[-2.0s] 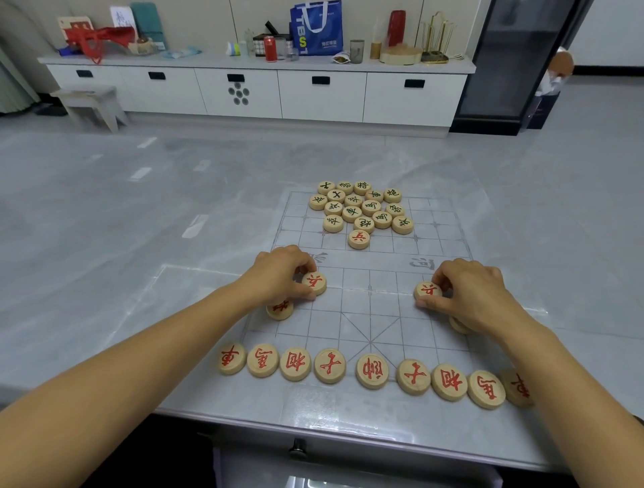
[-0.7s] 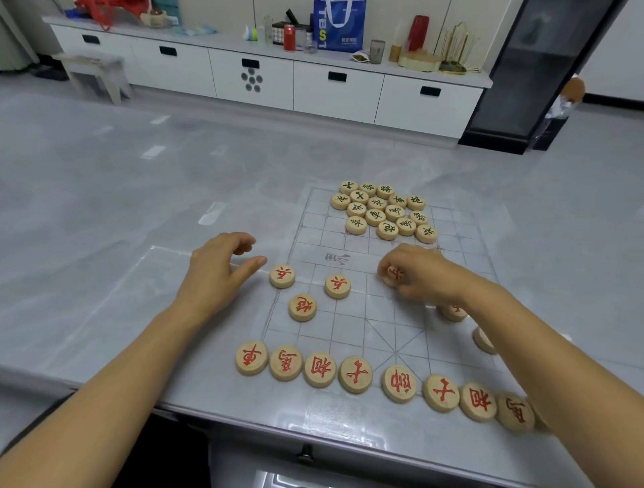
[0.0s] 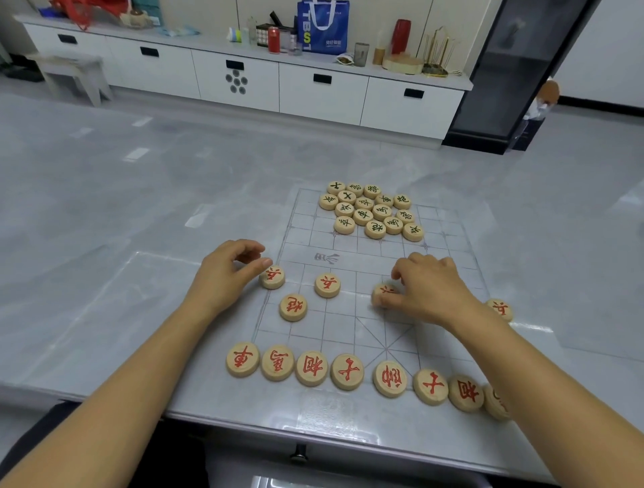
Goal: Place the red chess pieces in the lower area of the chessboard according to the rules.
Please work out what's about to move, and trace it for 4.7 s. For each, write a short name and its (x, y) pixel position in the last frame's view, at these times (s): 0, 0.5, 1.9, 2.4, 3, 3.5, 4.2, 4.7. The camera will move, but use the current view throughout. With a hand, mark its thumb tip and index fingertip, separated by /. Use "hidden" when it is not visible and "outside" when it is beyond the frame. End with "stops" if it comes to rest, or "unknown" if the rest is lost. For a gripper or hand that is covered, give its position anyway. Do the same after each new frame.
left hand: (267, 256)/(264, 244) (274, 278)/(273, 259) (274, 285)/(275, 264) stops
right hand: (374, 293)/(389, 271) (371, 296)/(378, 270) (374, 290)/(381, 273) (461, 271)/(461, 249) (428, 305)/(436, 280) (498, 313)/(498, 290) (491, 318)/(488, 293) (491, 321)/(487, 293)

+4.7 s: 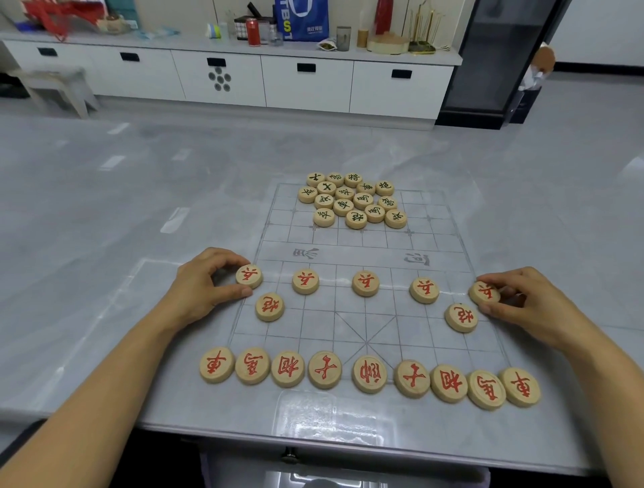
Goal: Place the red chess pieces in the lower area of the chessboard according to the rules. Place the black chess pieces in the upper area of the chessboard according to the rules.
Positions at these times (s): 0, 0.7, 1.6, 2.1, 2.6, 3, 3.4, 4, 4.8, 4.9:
black general chess piece: (353, 179) (353, 179) (353, 179) (353, 179) (359, 180) (381, 194) (364, 185) (365, 185) (357, 184) (357, 184)
black chariot chess piece: (366, 187) (366, 187) (366, 187) (366, 187) (381, 198) (393, 207) stops
left hand: (252, 287)/(252, 264) (246, 273)/(246, 251) (263, 217)/(257, 207) (266, 199)/(261, 204) (262, 205)/(261, 205) (261, 203)/(260, 204) (261, 202)/(259, 204) (261, 201)/(258, 203) (285, 192)/(283, 187) (304, 179)/(303, 172)
right hand: (478, 305)/(473, 276) (479, 293)/(478, 273) (418, 204)/(414, 199) (366, 170)/(371, 165) (352, 181)/(359, 173) (372, 197)/(379, 188) (357, 185)/(365, 177) (357, 188)/(365, 176) (431, 190)/(432, 192) (432, 188)/(432, 187)

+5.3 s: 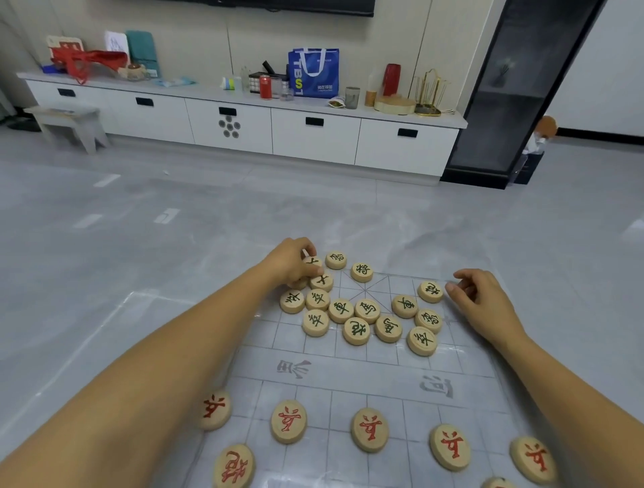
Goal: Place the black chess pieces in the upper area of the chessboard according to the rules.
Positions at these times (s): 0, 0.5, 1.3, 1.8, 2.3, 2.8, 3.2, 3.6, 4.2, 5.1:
black advisor chess piece: (313, 264) (314, 279) (316, 308) (315, 306) (296, 293) (289, 291) (306, 277) (332, 270) stops
black advisor chess piece: (322, 282) (301, 306) (302, 326) (302, 326) (302, 326) (301, 323) (413, 274) (395, 274) (391, 272) (389, 271)
black elephant chess piece: (336, 260) (337, 260) (341, 308) stops
black elephant chess piece: (429, 321) (427, 320) (433, 350) stops
black cannon chess piece: (430, 292) (429, 312) (428, 328) stops
black soldier chess piece: (292, 301) (278, 318) (274, 332) stops
left hand: (323, 269)/(316, 254) (329, 261)/(341, 245) (334, 292)/(344, 273) (286, 293)/(291, 285) (307, 287)/(287, 281) (294, 295)/(293, 281) (318, 280)/(308, 264) (340, 275)/(330, 257) (340, 273)/(335, 254) (331, 273)/(338, 253)
right hand: (448, 284)/(452, 273) (424, 285)/(414, 277) (419, 300)/(399, 288) (458, 308)/(443, 299) (448, 305)/(441, 298) (290, 323)/(310, 304) (404, 282)/(410, 266) (386, 283)/(391, 266) stops

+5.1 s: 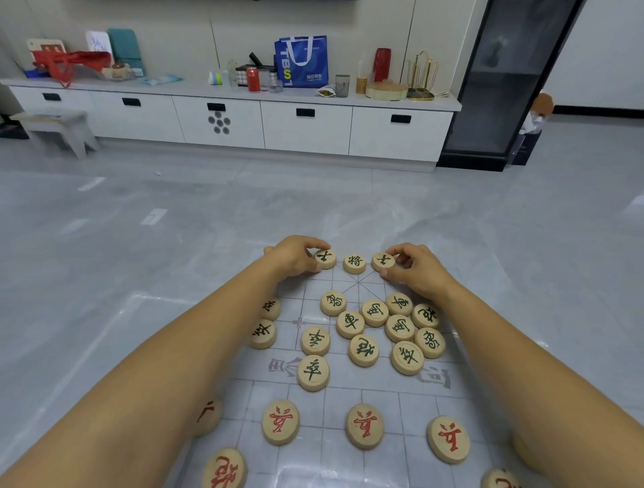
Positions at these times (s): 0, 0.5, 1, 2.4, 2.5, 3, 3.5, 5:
left hand: (323, 267)/(330, 246) (332, 260)/(326, 248) (334, 261)/(329, 248) (361, 263)/(352, 247) (361, 262)/(353, 247) (362, 260)/(356, 245) (337, 265)/(329, 248) (264, 264)/(263, 258)
right hand: (378, 271)/(384, 254) (376, 270)/(387, 254) (376, 270)/(385, 254) (378, 270)/(382, 252) (378, 270)/(382, 252) (377, 270)/(382, 252) (377, 269)/(383, 252) (402, 248)/(399, 241)

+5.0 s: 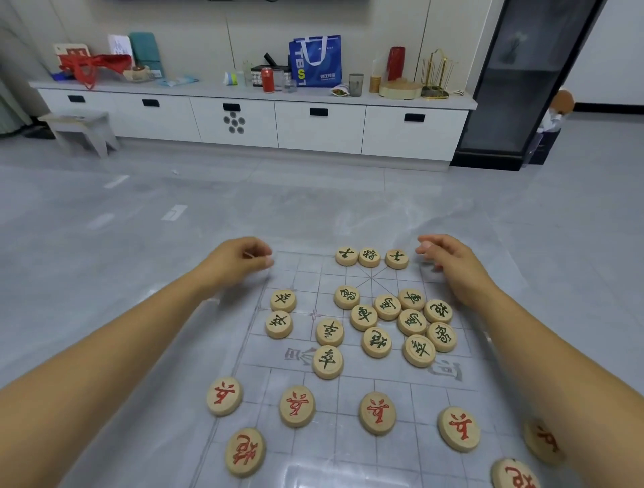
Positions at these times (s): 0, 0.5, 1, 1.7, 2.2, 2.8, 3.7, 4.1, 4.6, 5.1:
black elephant chess piece: (346, 297) (331, 293) (325, 292) (317, 259) (321, 254) stops
black elephant chess piece: (441, 336) (441, 336) (444, 337) (440, 263) (430, 265) (423, 262) stops
left hand: (281, 259)/(280, 253) (329, 293)/(342, 276) (327, 305)/(322, 281) (321, 262)/(318, 245) (327, 257)/(317, 245) (330, 258)/(318, 248) (329, 257)/(321, 244) (330, 259)/(320, 246) (328, 259)/(315, 246) (276, 272)/(274, 262)
right hand: (416, 245)/(412, 238) (442, 314)/(436, 297) (445, 341)/(443, 322) (431, 267)/(440, 252) (419, 270)/(428, 256) (416, 266)/(423, 247) (415, 267)/(423, 253) (415, 266)/(423, 252) (414, 266)/(424, 250) (450, 249)/(448, 240)

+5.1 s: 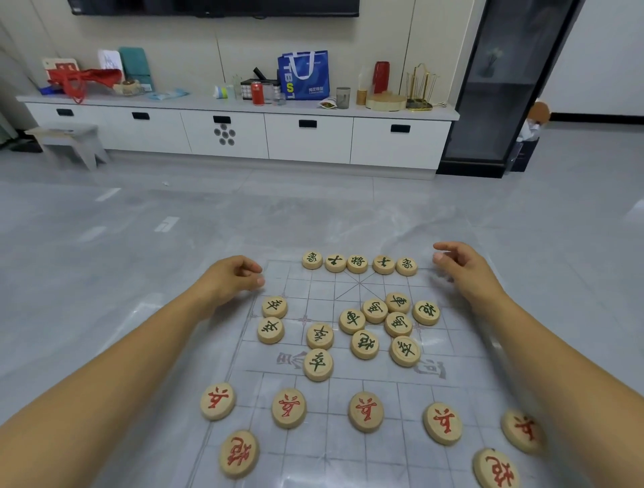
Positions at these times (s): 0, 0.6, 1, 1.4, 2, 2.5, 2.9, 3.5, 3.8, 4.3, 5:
black horse chess piece: (374, 310) (374, 310) (374, 310) (374, 309) (460, 329) (458, 319) (443, 270) (435, 269) stops
black horse chess piece: (399, 324) (399, 324) (399, 324) (400, 325) (402, 325) (376, 303) (267, 268) (291, 259) stops
left hand: (267, 279)/(264, 270) (240, 351)/(238, 342) (241, 350)/(239, 343) (241, 347)/(240, 341) (404, 302)/(381, 294) (366, 287)/(360, 271) (275, 268)/(267, 248) (298, 268)/(289, 252) (291, 266)/(288, 248) stops
right hand: (432, 254)/(430, 245) (450, 363)/(454, 340) (447, 363)/(452, 338) (381, 311)/(384, 288) (442, 337)/(457, 317) (447, 324)/(455, 309) (431, 277)/(444, 265) (431, 274)/(438, 261) (430, 273)/(440, 259) (426, 273)/(436, 257) (425, 269)/(435, 259)

